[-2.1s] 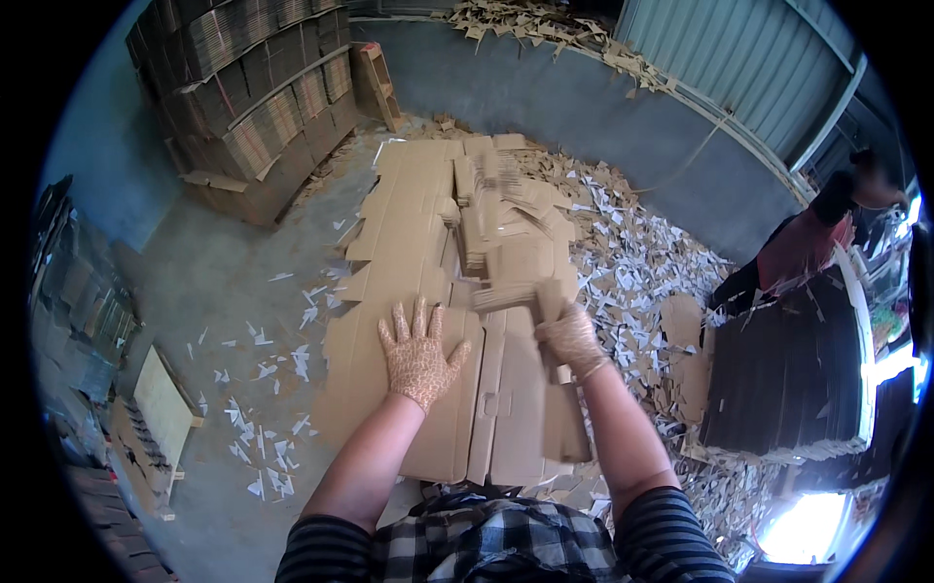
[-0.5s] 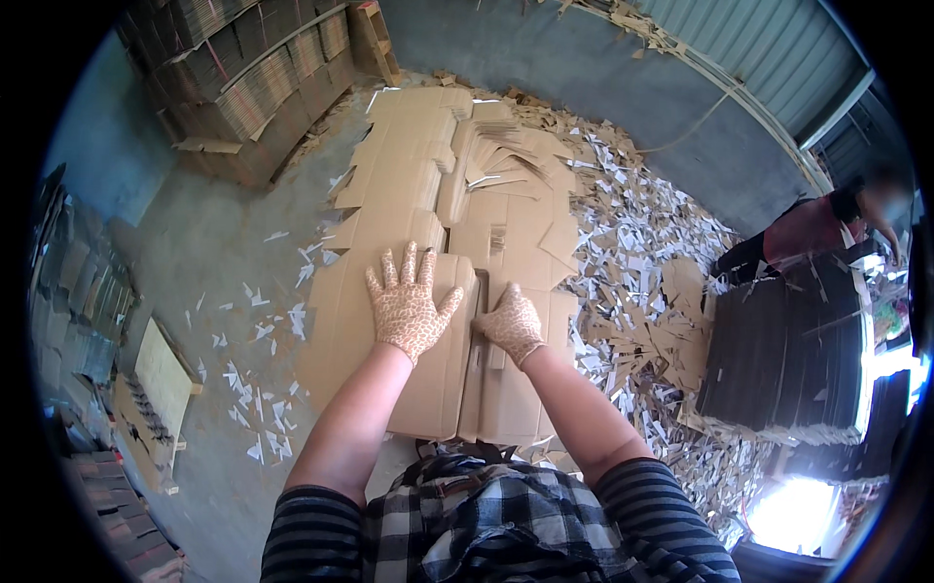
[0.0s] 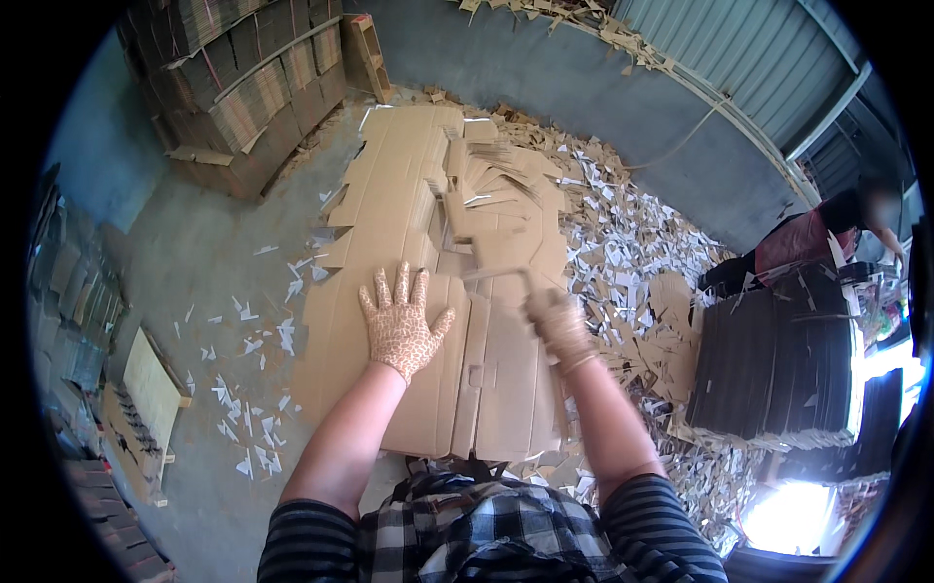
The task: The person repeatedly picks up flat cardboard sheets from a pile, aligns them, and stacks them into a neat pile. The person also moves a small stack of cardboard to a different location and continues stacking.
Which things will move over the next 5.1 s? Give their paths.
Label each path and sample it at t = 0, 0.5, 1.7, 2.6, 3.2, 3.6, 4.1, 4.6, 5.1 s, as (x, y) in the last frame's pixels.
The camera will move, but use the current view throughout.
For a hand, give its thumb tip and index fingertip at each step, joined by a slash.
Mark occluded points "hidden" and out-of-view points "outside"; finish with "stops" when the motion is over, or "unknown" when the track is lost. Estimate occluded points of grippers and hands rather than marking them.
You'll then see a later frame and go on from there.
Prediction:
bunch of long cardboard trim strips: hidden (473, 321) (476, 347) (476, 350) (486, 345) (489, 345) (539, 269) (675, 172) hidden
fanned bunch of cardboard offcuts: (499, 175) (499, 175) (499, 175) (499, 175) (499, 175) (499, 175) (499, 175) (499, 175) (486, 204)
right hand: (525, 303)/(528, 305) (544, 333)/(558, 306) (459, 403)/(462, 404) (454, 410)/(459, 405) (470, 410)/(471, 406) (489, 397)/(483, 383) (554, 258)/(549, 249) (721, 216)/(706, 220) (454, 275)/(471, 271)

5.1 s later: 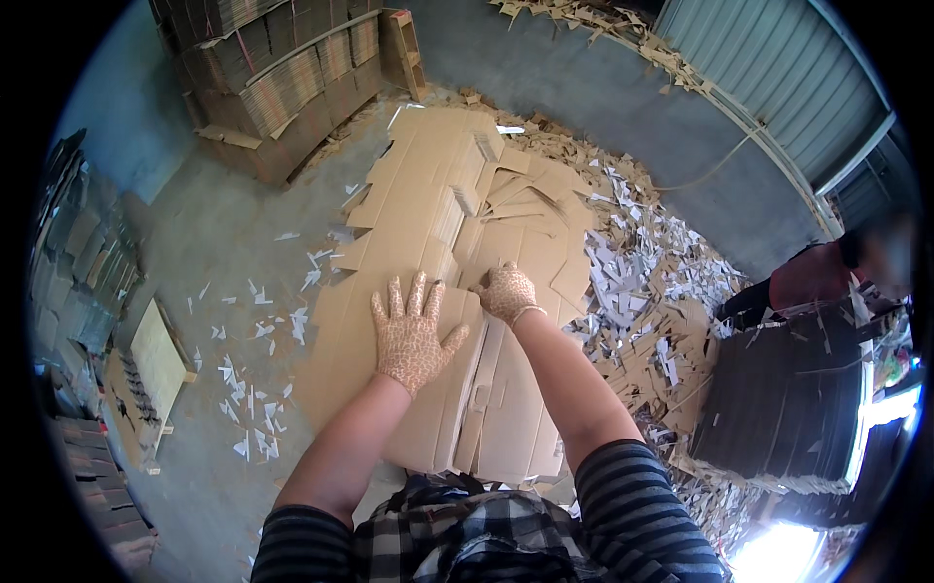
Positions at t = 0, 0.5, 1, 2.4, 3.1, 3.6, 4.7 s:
left hand: (461, 330)/(435, 284) (462, 334)/(437, 284) (466, 331)/(441, 283) (457, 325)/(435, 278) (463, 327)/(439, 280) (448, 314)/(425, 269) (258, 229)/(271, 227)
right hand: (472, 288)/(489, 284) (466, 287)/(479, 279) (471, 288)/(491, 281) (583, 343)/(604, 325) (579, 292)/(589, 285) (468, 341)/(489, 298) (387, 375)/(407, 328)

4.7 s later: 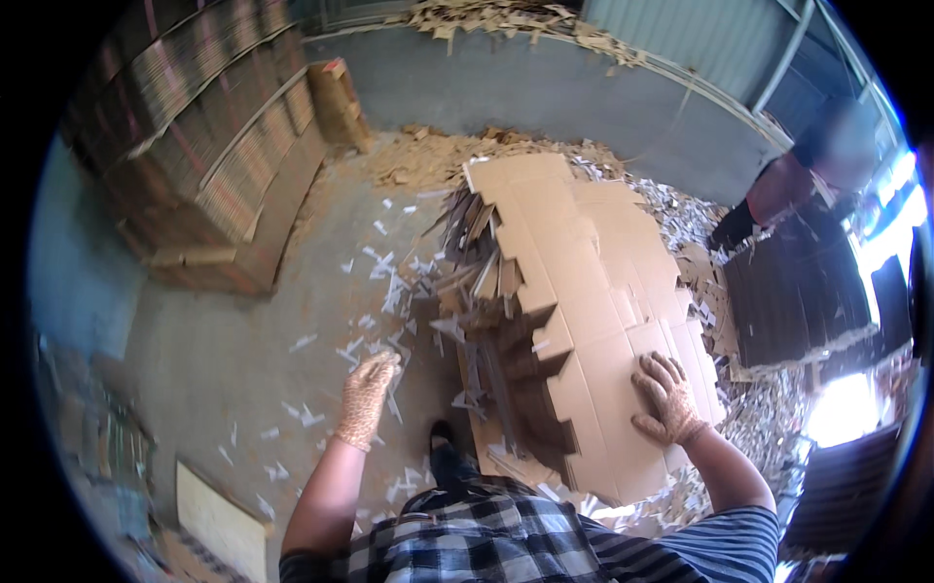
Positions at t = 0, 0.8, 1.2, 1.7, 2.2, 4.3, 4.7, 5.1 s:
left hand: (390, 364)/(392, 353) (528, 242)/(495, 236) (509, 169)/(489, 171) (509, 181)/(498, 192) (517, 178)/(504, 185) (492, 170)/(489, 169) (465, 186)/(483, 171) (489, 180)/(493, 176)
right hand: (638, 419)/(640, 375) (562, 244)/(592, 222) (535, 190)/(554, 174) (531, 187)/(551, 170) (534, 187)/(554, 174) (533, 184)/(553, 170) (538, 190)/(558, 174) (535, 192)/(555, 177)

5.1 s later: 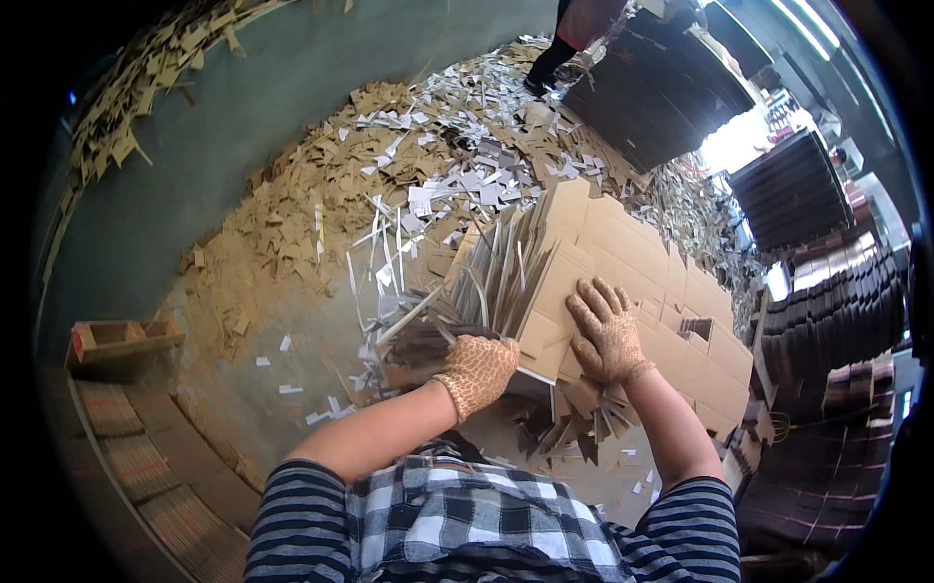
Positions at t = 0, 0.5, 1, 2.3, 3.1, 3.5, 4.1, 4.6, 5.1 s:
small cardboard corner scrap: hidden hidden hidden (524, 374) (473, 447) hidden hidden hidden hidden
bunch of cardboard edge tabs: hidden hidden hidden (589, 396) (589, 396) (589, 396) (589, 396) (604, 410) (603, 411)
left hand: (503, 368)/(495, 356) (560, 331)/(563, 321) (603, 333)/(628, 308) (599, 331)/(626, 305) (597, 327)/(625, 301) (599, 325)/(625, 297) (594, 330)/(621, 302) (596, 334)/(624, 307) (595, 325)/(622, 298)
right hand: (578, 340)/(573, 298) (579, 341)/(574, 299) (544, 374)/(536, 393) (549, 358)/(533, 368) (483, 437)/(479, 438) (527, 357)/(517, 372) (542, 347)/(523, 366) (587, 385)/(588, 401) (581, 394)/(582, 394)

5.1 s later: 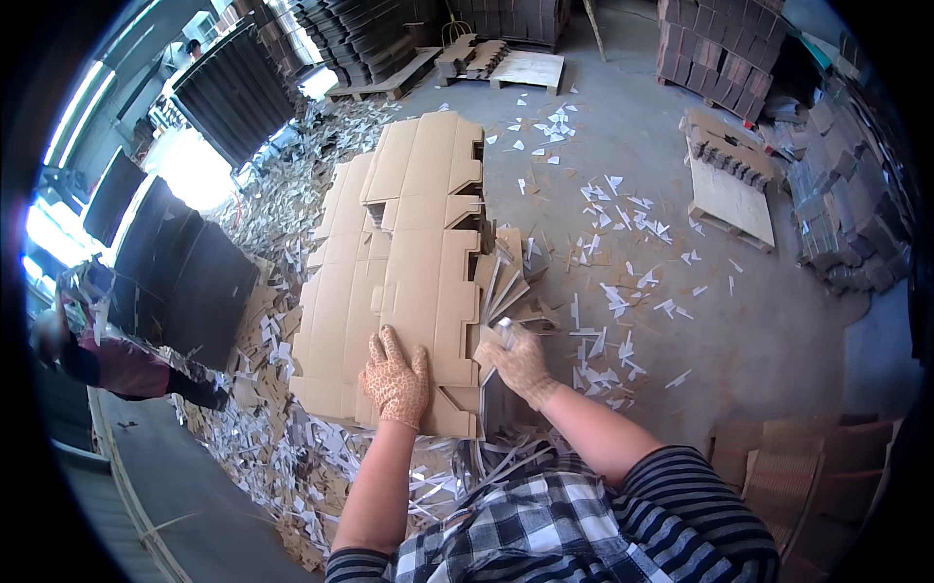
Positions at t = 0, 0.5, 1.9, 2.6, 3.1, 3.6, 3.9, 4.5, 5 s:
right hand: (491, 344)/(491, 339) (493, 267)/(520, 242) (491, 328)/(494, 322) (480, 324)/(497, 317) (471, 317)/(490, 299) (475, 319)/(488, 314) (483, 312)/(487, 307) (489, 326)/(494, 322) (488, 313)/(491, 307)

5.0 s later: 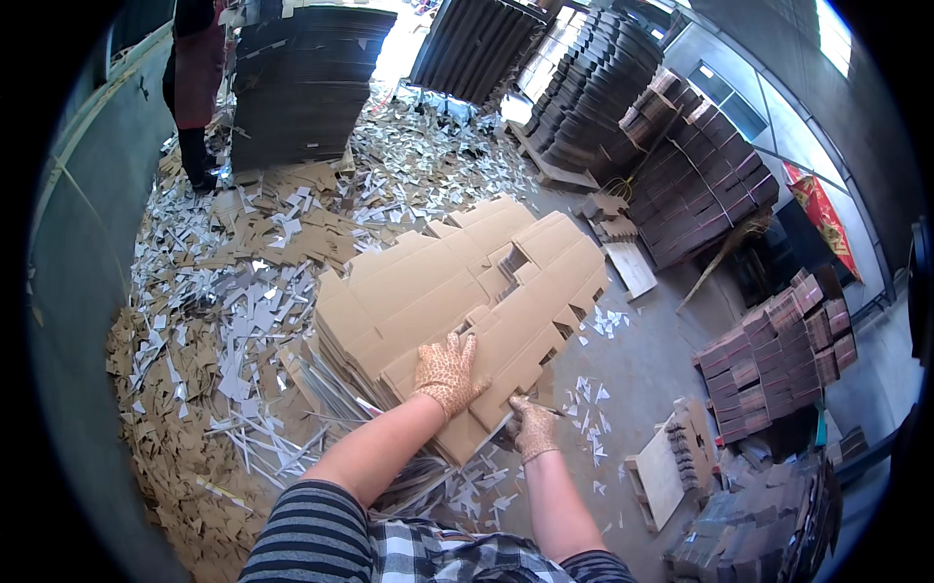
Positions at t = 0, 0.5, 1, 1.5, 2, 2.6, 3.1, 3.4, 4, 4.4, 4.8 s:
white-edged cardboard scrap: (537, 405) (554, 385) (513, 472) hidden hidden hidden hidden hidden hidden hidden hidden
white-edged cardboard scrap: hidden hidden hidden (510, 439) (519, 439) (484, 481) hidden hidden hidden hidden hidden
bunch of white-edged cardboard scraps: hidden hidden hidden hidden hidden hidden (511, 424) (515, 418) (515, 415) (504, 445) hidden
right hand: (513, 398)/(517, 396) (509, 400)/(509, 401) (506, 466)/(489, 464) (482, 432)/(482, 437) (503, 420)/(504, 415) (497, 465)/(490, 455) (481, 436)/(478, 435) (478, 426)/(476, 423) (475, 426)/(474, 430) (486, 453)/(484, 461) (479, 433)/(481, 443)

